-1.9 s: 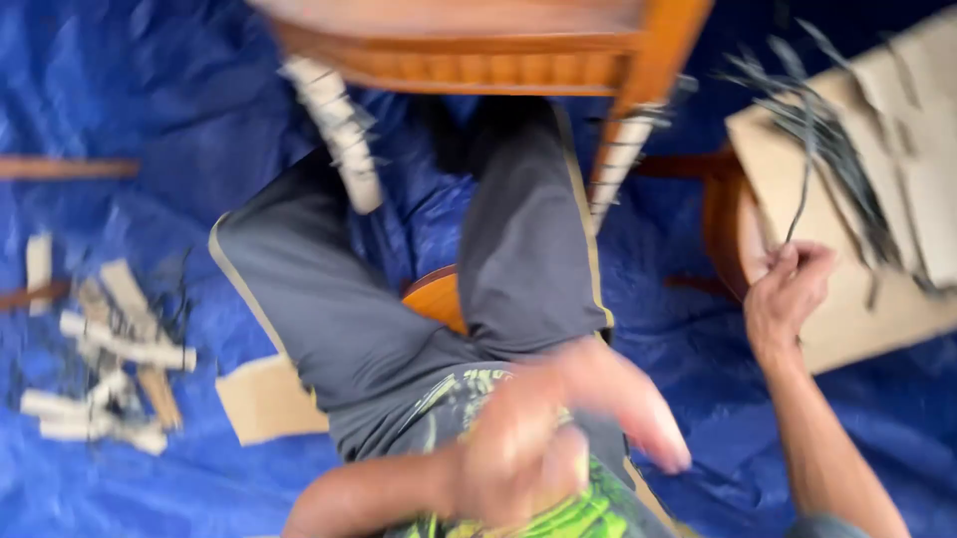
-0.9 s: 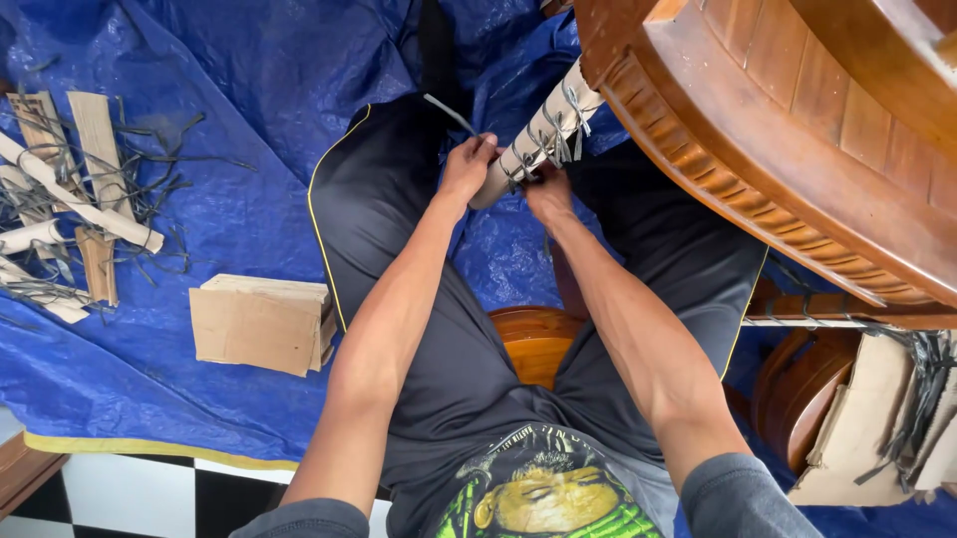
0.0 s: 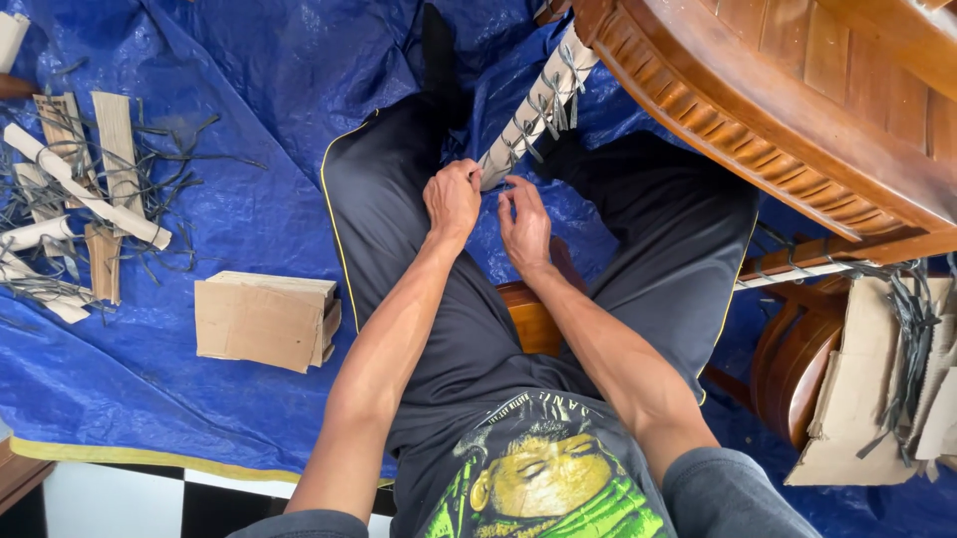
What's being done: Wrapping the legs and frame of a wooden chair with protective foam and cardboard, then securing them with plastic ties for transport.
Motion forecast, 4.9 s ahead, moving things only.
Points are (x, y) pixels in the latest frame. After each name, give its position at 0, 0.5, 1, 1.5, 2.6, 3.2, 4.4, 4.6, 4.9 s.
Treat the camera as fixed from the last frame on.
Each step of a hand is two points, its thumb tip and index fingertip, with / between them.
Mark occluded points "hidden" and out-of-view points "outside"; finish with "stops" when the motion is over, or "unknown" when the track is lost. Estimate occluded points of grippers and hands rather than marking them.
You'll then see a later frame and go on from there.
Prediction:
left hand: (478, 171)/(475, 171) (493, 192)/(491, 191) (487, 159)/(491, 157) (497, 161)/(496, 173) (475, 138)/(479, 145) (487, 161)/(485, 155) (493, 168)/(490, 165) (492, 168)/(485, 162) (493, 166)/(494, 161)
right hand: (506, 193)/(508, 195) (502, 172)/(502, 164) (499, 180)/(498, 175) (502, 176)/(505, 170) (504, 173)/(516, 171) (512, 177)/(512, 183) (504, 171)/(499, 176) stops

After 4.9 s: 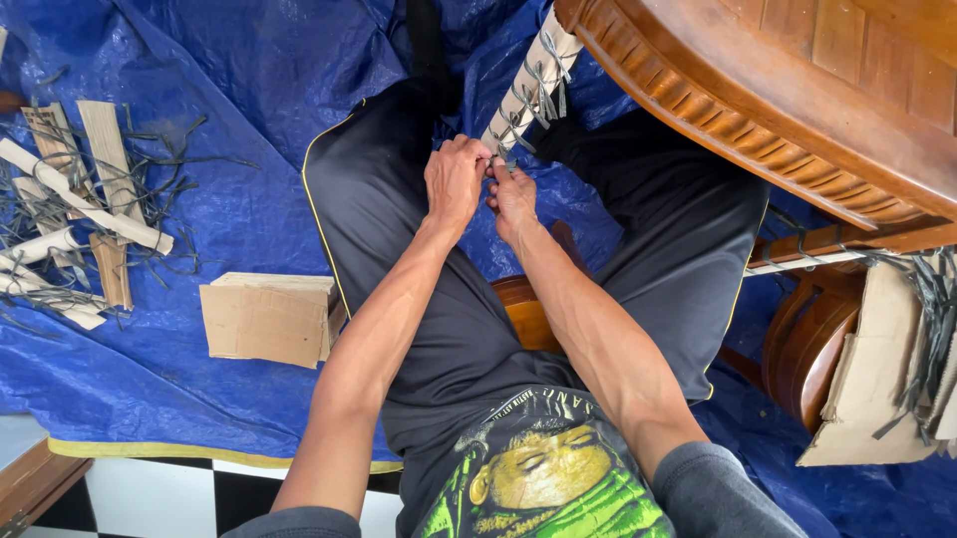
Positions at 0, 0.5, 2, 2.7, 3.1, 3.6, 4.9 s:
grey plastic tie strip: hidden hidden (926, 373) outside (513, 171) (469, 126) (429, 165)
left hand: (483, 158)/(483, 154) (463, 147)/(461, 139) (465, 184)/(461, 172) (458, 161)/(457, 151) (406, 127)/(405, 120) (420, 126)/(421, 121) (419, 141)/(417, 138)
right hand: (497, 156)/(492, 165) (512, 190)/(506, 196) (904, 307)/(913, 309) outside (538, 213)/(533, 216) (496, 153)/(493, 149) (443, 193)/(445, 200)

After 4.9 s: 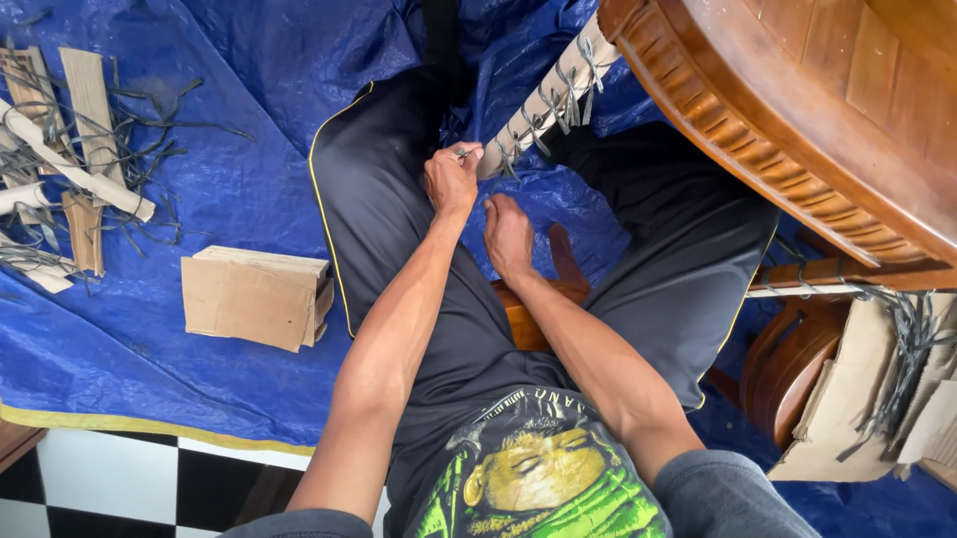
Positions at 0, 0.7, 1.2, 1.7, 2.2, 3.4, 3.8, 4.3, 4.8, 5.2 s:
grey plastic tie strip: (483, 172) (487, 165) (495, 149) (470, 148) (494, 150) (507, 150) (501, 151) (504, 156) (497, 172) (500, 166)
left hand: (477, 147)/(475, 144) (478, 170)/(476, 164) (477, 174)/(478, 172) (480, 173)/(481, 174) (483, 150)/(494, 141) (463, 117)/(460, 124) (465, 117)/(464, 124) (489, 151)/(485, 140) (492, 149)/(490, 153) (498, 153)/(498, 164)
right hand: (493, 202)/(493, 208) (490, 162)/(497, 153) (493, 143)/(495, 137) (488, 149)/(491, 147) (494, 166)/(494, 160) (527, 175)/(530, 183) (504, 173)/(510, 180) (506, 172)/(505, 180) (499, 169)/(496, 177) (492, 170)/(487, 175)

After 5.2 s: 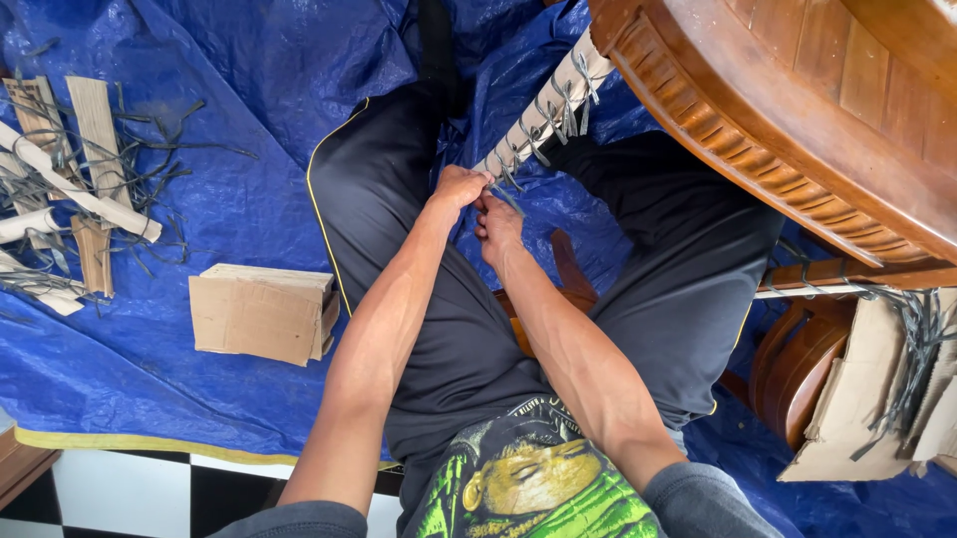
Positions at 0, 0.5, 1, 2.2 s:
right hand: (483, 191)/(479, 197) (493, 189)/(489, 191) (503, 179)/(497, 182) (500, 179)/(496, 190)

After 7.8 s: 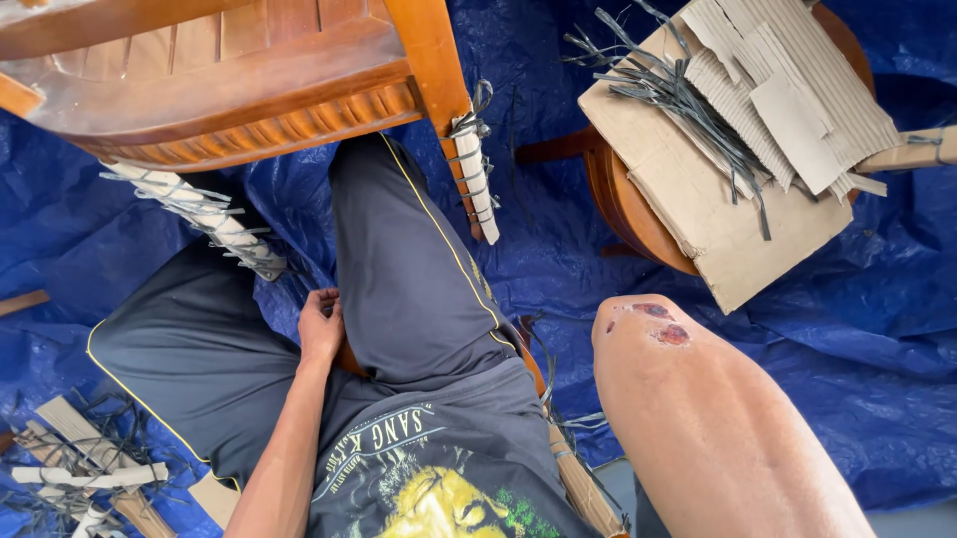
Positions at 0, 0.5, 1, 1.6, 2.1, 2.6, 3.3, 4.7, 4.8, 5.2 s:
large flat cardboard sheet: (718, 172) (718, 172) (718, 172) (718, 172) (718, 172) (718, 172) (718, 172) (689, 157) (694, 159) (719, 145)
left hand: (338, 301)/(334, 292) (333, 300)/(325, 293) (321, 295)/(315, 287) (311, 293)/(303, 284) (309, 297)/(303, 288) (309, 292)/(303, 283) (311, 297)/(305, 287) (590, 198)/(615, 141) (620, 212)/(661, 152) (646, 213)/(699, 175)

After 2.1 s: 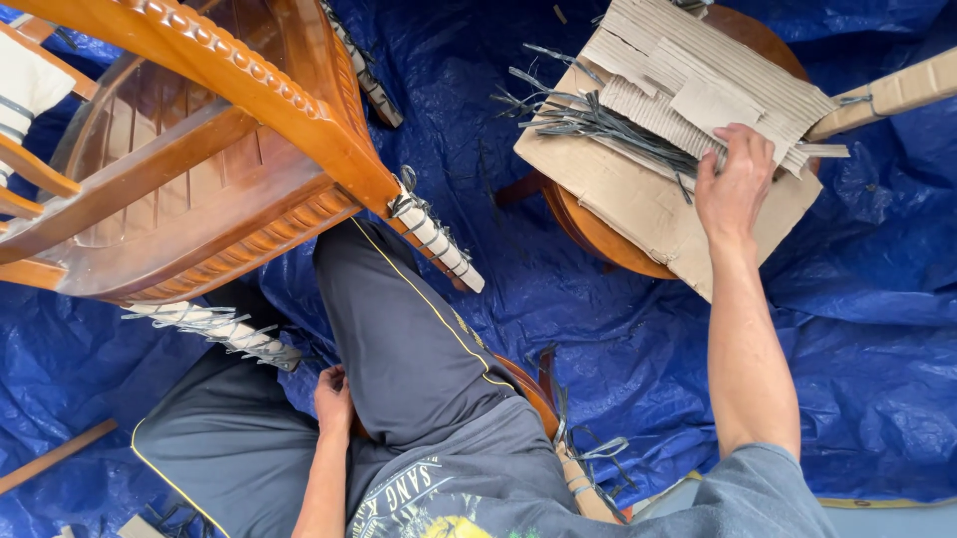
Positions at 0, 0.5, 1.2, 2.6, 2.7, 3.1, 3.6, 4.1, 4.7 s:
large flat cardboard sheet: (667, 172) (667, 172) (667, 172) (671, 180) (675, 182) (691, 169) (693, 160) (709, 160) (677, 163)
left hand: (348, 374)/(343, 367) (347, 370)/(341, 362) (350, 374)/(344, 365) (553, 256)/(556, 205) (592, 259)/(611, 201) (635, 246)/(676, 201) (640, 234)/(682, 193) (653, 233)/(687, 193) (647, 229)/(683, 191)
right hand: (712, 156)/(718, 135) (678, 159)/(694, 135) (698, 170)/(700, 159) (728, 263)/(722, 265) (736, 262)/(731, 264) (739, 253)/(734, 254) (738, 249)/(726, 243) (673, 241)/(694, 232) (634, 227)/(644, 203)

